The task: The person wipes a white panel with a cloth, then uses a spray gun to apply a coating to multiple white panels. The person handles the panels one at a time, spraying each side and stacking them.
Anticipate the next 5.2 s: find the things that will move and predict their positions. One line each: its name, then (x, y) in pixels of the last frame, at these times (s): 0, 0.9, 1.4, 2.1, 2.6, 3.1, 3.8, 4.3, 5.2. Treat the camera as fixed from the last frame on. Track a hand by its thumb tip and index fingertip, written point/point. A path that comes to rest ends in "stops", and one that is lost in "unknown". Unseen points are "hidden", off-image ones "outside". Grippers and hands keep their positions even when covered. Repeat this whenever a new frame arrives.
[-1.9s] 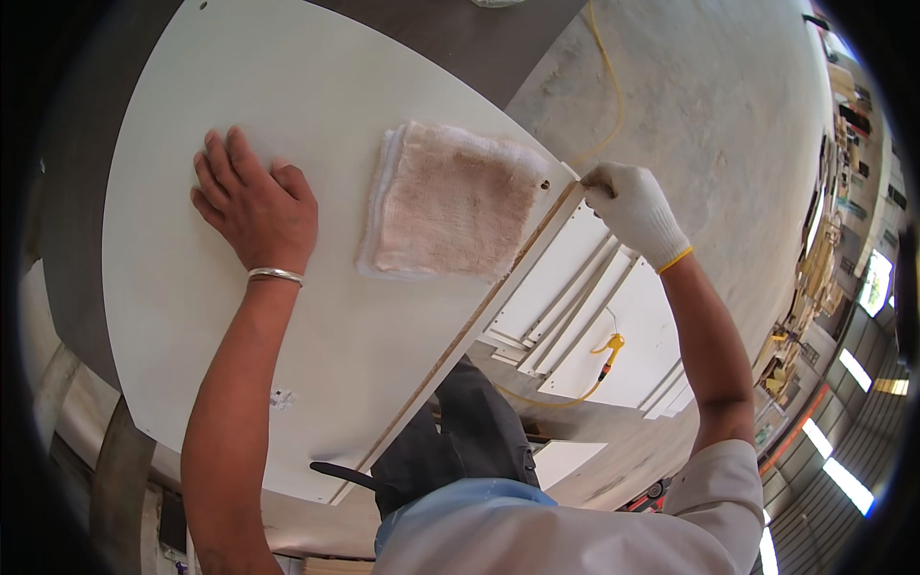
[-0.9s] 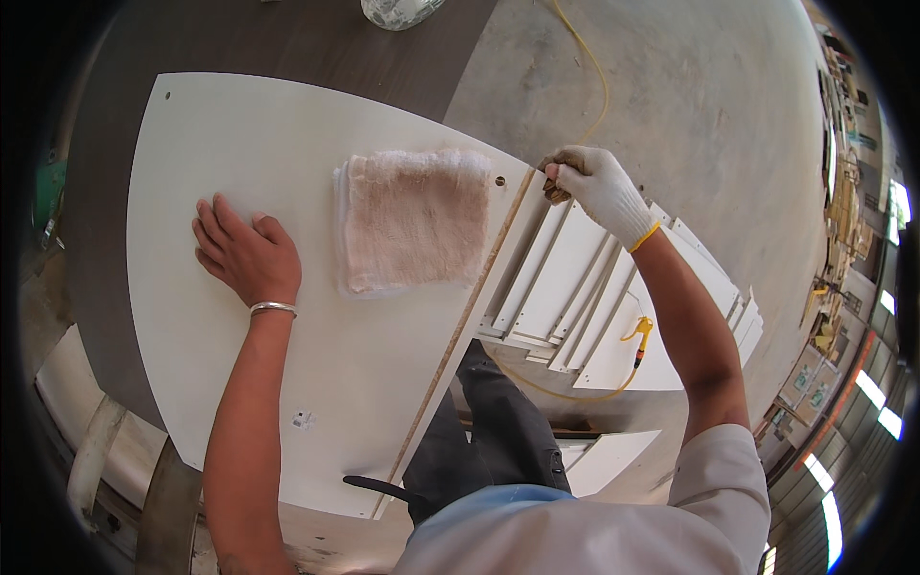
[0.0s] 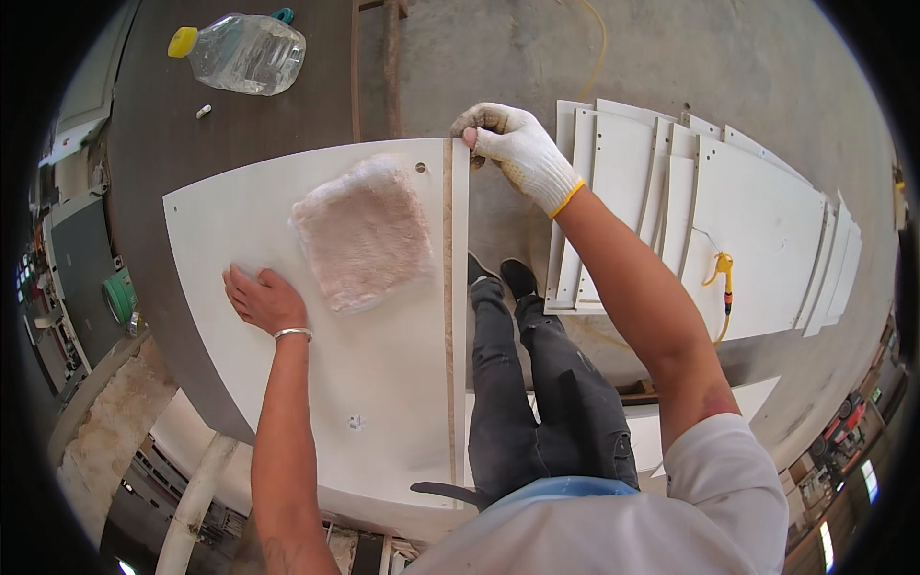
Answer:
left hand: (259, 272)/(233, 265) (597, 443)/(595, 428) (631, 434)/(631, 424) outside outside outside outside outside outside
right hand: (459, 123)/(456, 134) (645, 320)/(637, 327) (670, 329)/(663, 333) (620, 406)/(611, 403) (624, 420)/(618, 419) (630, 415)/(622, 414) (630, 412)/(621, 410) (629, 406)/(623, 406) (665, 382)/(658, 383)

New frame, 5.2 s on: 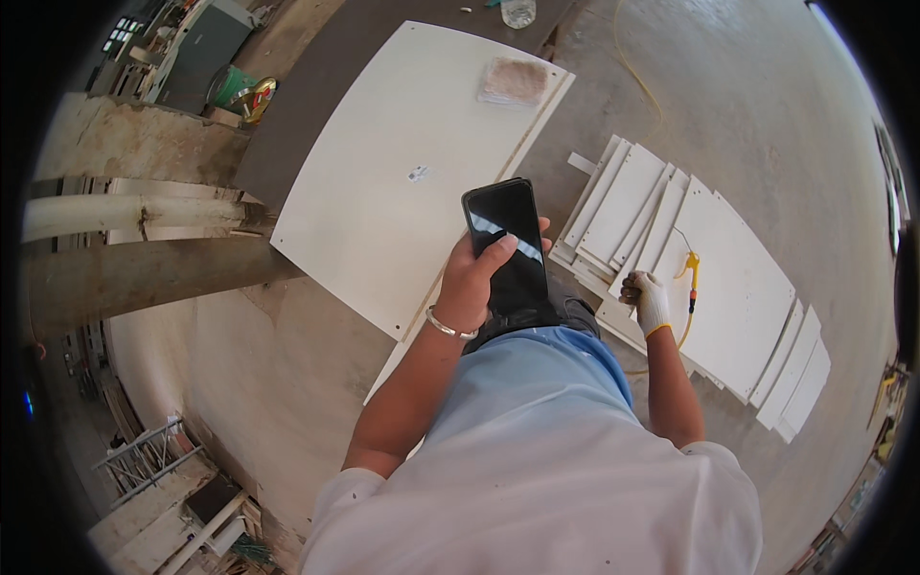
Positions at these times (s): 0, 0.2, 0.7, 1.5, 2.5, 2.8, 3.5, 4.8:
large white panel: (402, 165) (402, 165) (402, 165) (402, 165) (402, 165) (424, 180) (316, 83) (414, 136)
stained folded cloth: (513, 81) (513, 81) (513, 81) (513, 81) (577, 103) (659, 171) (620, 149) (545, 136)
black smartphone: (507, 244) (568, 257) (565, 315) hidden hidden hidden hidden hidden
left hand: (507, 237)/(526, 213) (577, 259)/(578, 250) (559, 319)/(577, 309) (500, 264)/(502, 242) (486, 220)/(470, 199) (508, 229)/(484, 200) (211, 74)/(199, 97) (310, 129)/(309, 156)
right hand: (636, 273)/(630, 275) (634, 290)/(627, 294) (634, 313)/(628, 317) (539, 160)/(538, 153) (595, 102)/(581, 95) (667, 163)/(652, 153) (627, 147)/(619, 140) (559, 137)/(549, 132)

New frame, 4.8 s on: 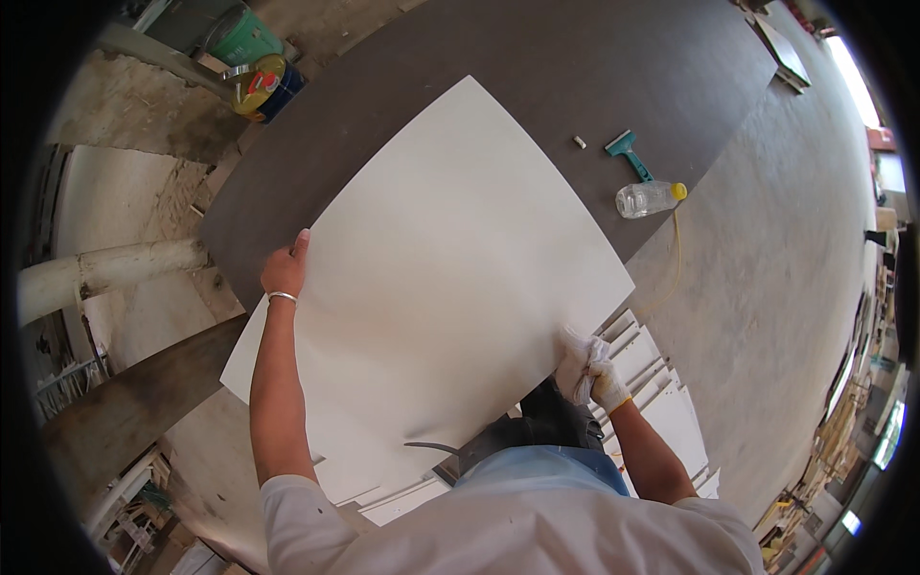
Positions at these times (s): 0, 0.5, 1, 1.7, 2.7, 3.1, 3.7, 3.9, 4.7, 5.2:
stained folded cloth: (576, 364) (575, 359) (577, 355) (673, 332) (702, 294) (695, 282) (686, 252) (685, 245) (686, 259) (603, 253)
clear bottle with yellow cap: (647, 198) (647, 198) (647, 198) (647, 198) (647, 198) (647, 198) (658, 183) (666, 181) (651, 191) (657, 192)
left hand: (308, 230)/(299, 254) (339, 224)/(327, 245) (355, 264)/(354, 257) (514, 323)/(507, 292) (611, 356)/(628, 334) (620, 227)/(603, 176) (645, 193)/(662, 189) (654, 192)/(666, 190) (626, 209)/(620, 173) (399, 324)/(371, 308)
right hand: (588, 370)/(581, 344) (582, 356)/(575, 345) (586, 348)/(577, 340) (704, 352)/(674, 313) (712, 315)/(704, 294) (701, 298)/(692, 275) (697, 261)/(678, 242) (694, 250)/(674, 234) (703, 271)/(689, 253) (584, 274)/(596, 246)

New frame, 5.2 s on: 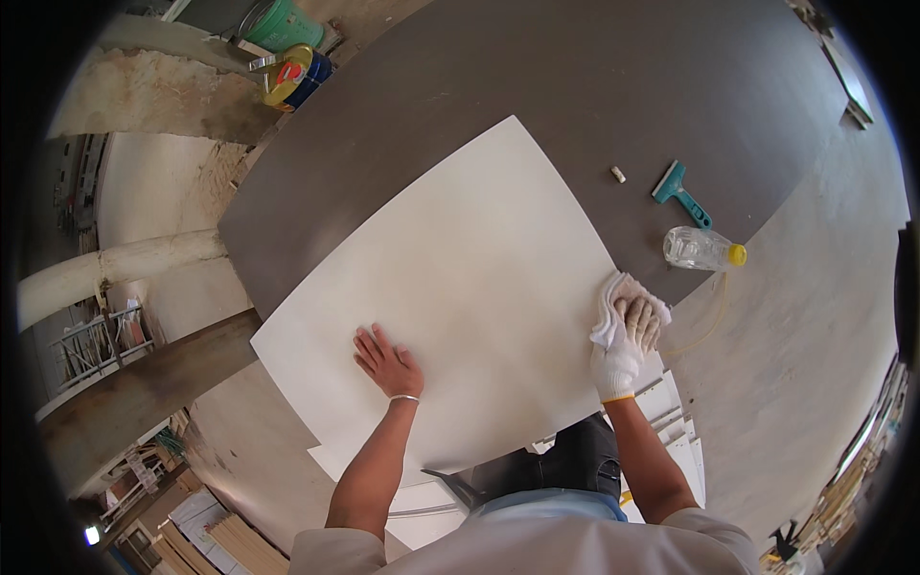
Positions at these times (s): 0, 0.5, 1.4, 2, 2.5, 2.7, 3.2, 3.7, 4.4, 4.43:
stained folded cloth: (627, 306) (585, 219) (506, 131) (560, 362) (610, 380) (609, 385) (610, 249) (463, 145) (348, 242) (330, 259)
right hand: (603, 326)/(621, 296) (561, 221)/(569, 193) (477, 171)/(480, 146) (550, 384)/(562, 366) (595, 387)/(604, 371) (600, 384)/(614, 367) (587, 273)/(605, 249) (448, 177)/(450, 148) (364, 261)/(346, 241) (344, 280)/(327, 261)

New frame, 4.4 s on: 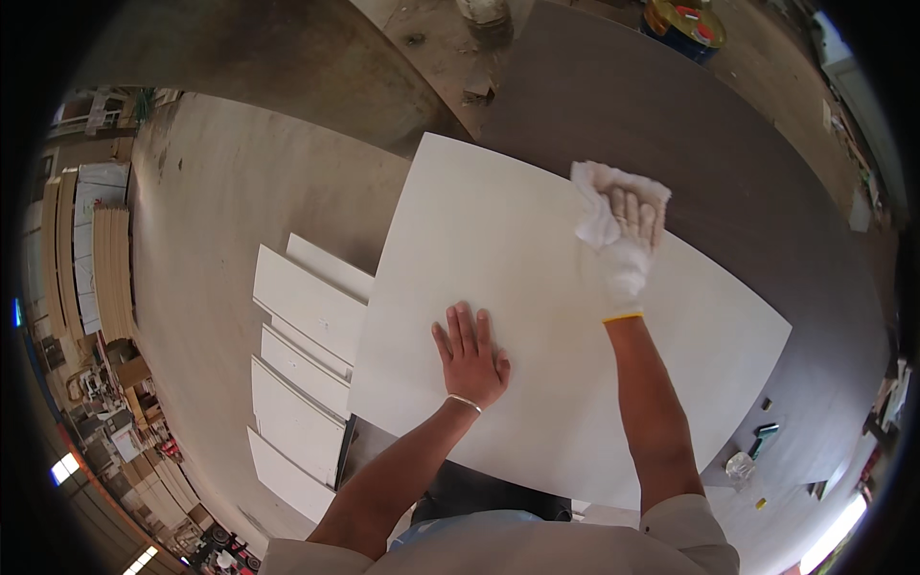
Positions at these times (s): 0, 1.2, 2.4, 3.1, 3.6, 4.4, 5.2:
stained folded cloth: (618, 201) (404, 216) (383, 331) (372, 390) (383, 401) (367, 395) (392, 425)
left hand: (498, 353)/(478, 312) (519, 352)/(500, 312) (522, 332)/(503, 300) (527, 320)/(504, 290) (523, 329)/(501, 297) (528, 332)/(506, 299) (437, 330)/(447, 313)
right hand: (601, 229)/(612, 197) (408, 211)/(394, 188) (396, 347)/(371, 334) (384, 400)/(368, 393) (391, 414)/(382, 406) (390, 402)/(369, 392) (396, 437)/(391, 422)

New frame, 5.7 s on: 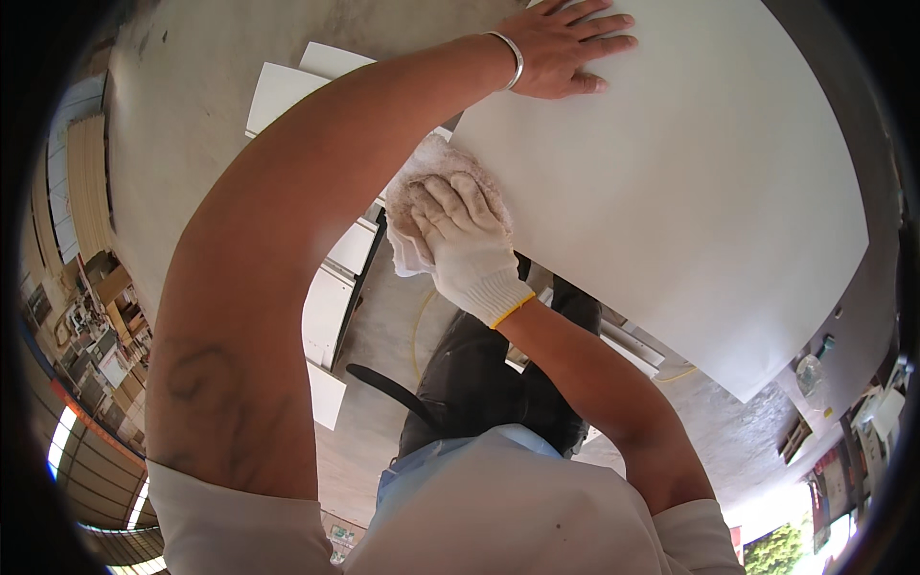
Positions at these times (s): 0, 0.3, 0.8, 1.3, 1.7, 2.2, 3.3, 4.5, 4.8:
stained folded cloth: (438, 204) (644, 329) (474, 252) (506, 264) (733, 384) (668, 338) (726, 346) (753, 367) (800, 315)
left hand: (601, 78)/(635, 32) (594, 78)/(627, 33) (705, 155)/(727, 117) (704, 152)/(732, 127) (692, 138)/(724, 113) (686, 131)/(721, 106) (685, 138)/(715, 106) (758, 154)/(782, 131) (769, 170)/(792, 145)
right hand: (442, 247)/(438, 219) (616, 343)/(622, 318) (468, 279)/(472, 239) (502, 306)/(510, 269) (714, 370)/(711, 351) (660, 345)/(678, 332) (703, 352)/(719, 346) (746, 361)/(754, 359) (791, 312)/(801, 310)

